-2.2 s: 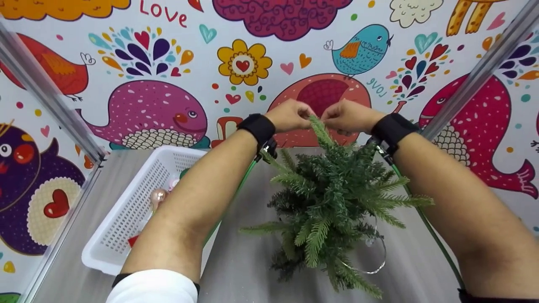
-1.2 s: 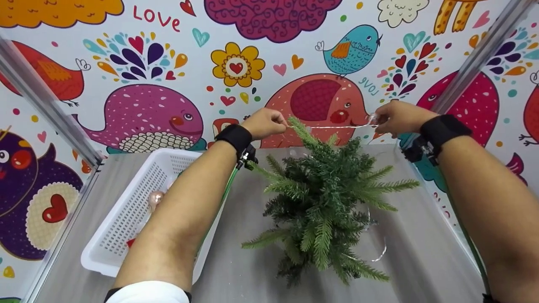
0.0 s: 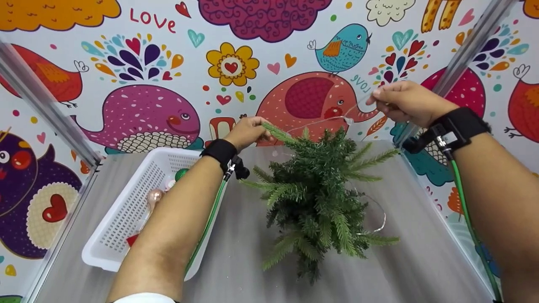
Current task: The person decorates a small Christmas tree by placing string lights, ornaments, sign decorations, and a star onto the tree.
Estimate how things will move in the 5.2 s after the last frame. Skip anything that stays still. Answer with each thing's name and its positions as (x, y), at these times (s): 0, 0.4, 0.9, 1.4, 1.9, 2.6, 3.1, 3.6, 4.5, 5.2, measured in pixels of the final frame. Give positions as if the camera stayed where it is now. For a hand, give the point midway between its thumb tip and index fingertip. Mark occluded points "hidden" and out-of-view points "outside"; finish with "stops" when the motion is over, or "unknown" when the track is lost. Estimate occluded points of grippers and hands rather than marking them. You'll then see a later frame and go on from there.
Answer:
wire string lights: (324, 120) (314, 100) (303, 87) (294, 101) (294, 130) (293, 212) (294, 235) (305, 231) (309, 231) (313, 236)
left hand: (269, 134) (274, 129) (272, 118) (253, 112) (235, 137) (239, 172) (254, 186) (256, 190) (268, 184) (273, 192)
right hand: (369, 105) (347, 84) (327, 79) (330, 95) (360, 131) (393, 278) (385, 281) (399, 226) (380, 184) (356, 185)

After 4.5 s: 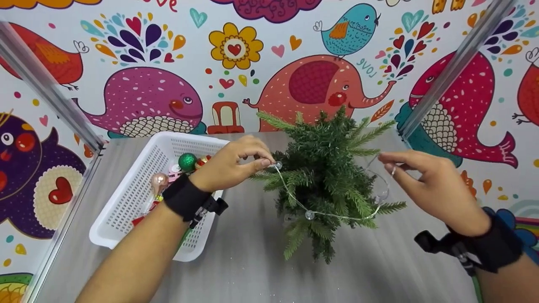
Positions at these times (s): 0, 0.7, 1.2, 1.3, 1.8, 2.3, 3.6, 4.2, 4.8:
wire string lights: (312, 215) (315, 220) (315, 225) stops
red and gold striped bauble: (204, 162) (204, 162) (204, 162) (204, 162) (204, 162) (204, 162) (212, 166) (201, 170) outside
left hand: (272, 168) (278, 175) (278, 174) (277, 173) (262, 160) (200, 148) (217, 169) (210, 174) outside
right hand: (385, 168) (360, 170) (361, 168) (361, 168) (387, 163) (395, 219) (376, 242) (373, 249) (313, 288)

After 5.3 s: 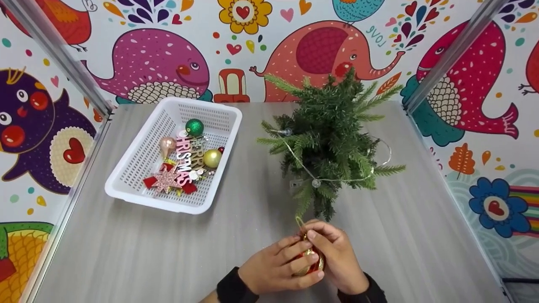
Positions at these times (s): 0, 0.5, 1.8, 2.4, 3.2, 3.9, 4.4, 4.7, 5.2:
red and gold striped bauble: (310, 259) (301, 264) (293, 227) (292, 221) (299, 222) stops
green glitter bauble: (195, 127) (195, 127) (195, 127) (195, 127) (196, 126) (197, 125) (195, 123) (191, 117) (197, 134)
left hand: (315, 273) (301, 270) (293, 204) (300, 205) (222, 123) (198, 126) (195, 124) (192, 117) (202, 135)
right hand: (304, 235) (296, 239) (305, 214) (304, 216) (323, 222) (343, 235) (339, 236) (340, 235) (342, 229)

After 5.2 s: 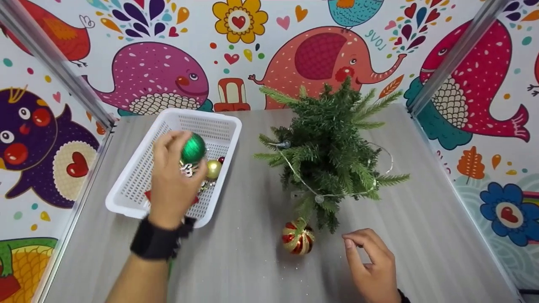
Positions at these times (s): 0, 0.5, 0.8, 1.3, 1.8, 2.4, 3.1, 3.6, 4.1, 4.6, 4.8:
green glitter bauble: (192, 148) (296, 228) (316, 233) (329, 229) (337, 233) (323, 244) (336, 230) (329, 212) (328, 209) (325, 221) (325, 220)
left hand: (198, 149) (298, 235) (321, 238) (314, 237) (324, 233) (340, 236) (333, 216) (326, 187) (329, 182) (325, 196) (327, 196)
right hand: (344, 242) (322, 242) (319, 239) (328, 233) (336, 237) (336, 239) (345, 215) (342, 185) (343, 179) (336, 198) (338, 204)

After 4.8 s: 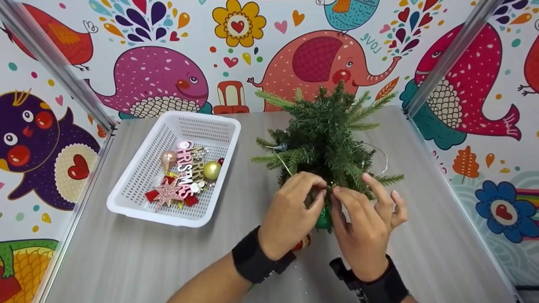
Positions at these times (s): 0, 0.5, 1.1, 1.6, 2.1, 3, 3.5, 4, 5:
shiny pink teardrop ornament: (168, 159) (168, 159) hidden hidden hidden (170, 127) (252, 181) (277, 204) (293, 254)
left hand: (325, 193) (324, 193) (211, 131) (171, 145) (176, 163) (176, 128) (262, 179) (281, 200) (285, 225)
right hand: (335, 200) (329, 201) (330, 217) (335, 237) (340, 240) (332, 237) (305, 235) (297, 224) (284, 229)

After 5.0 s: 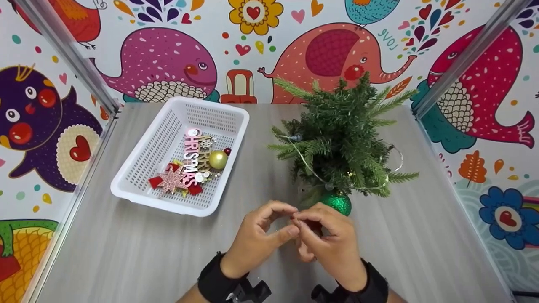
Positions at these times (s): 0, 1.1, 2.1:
left hand: (296, 221) (309, 154) (313, 155)
right hand: (296, 224) (320, 159) (319, 160)

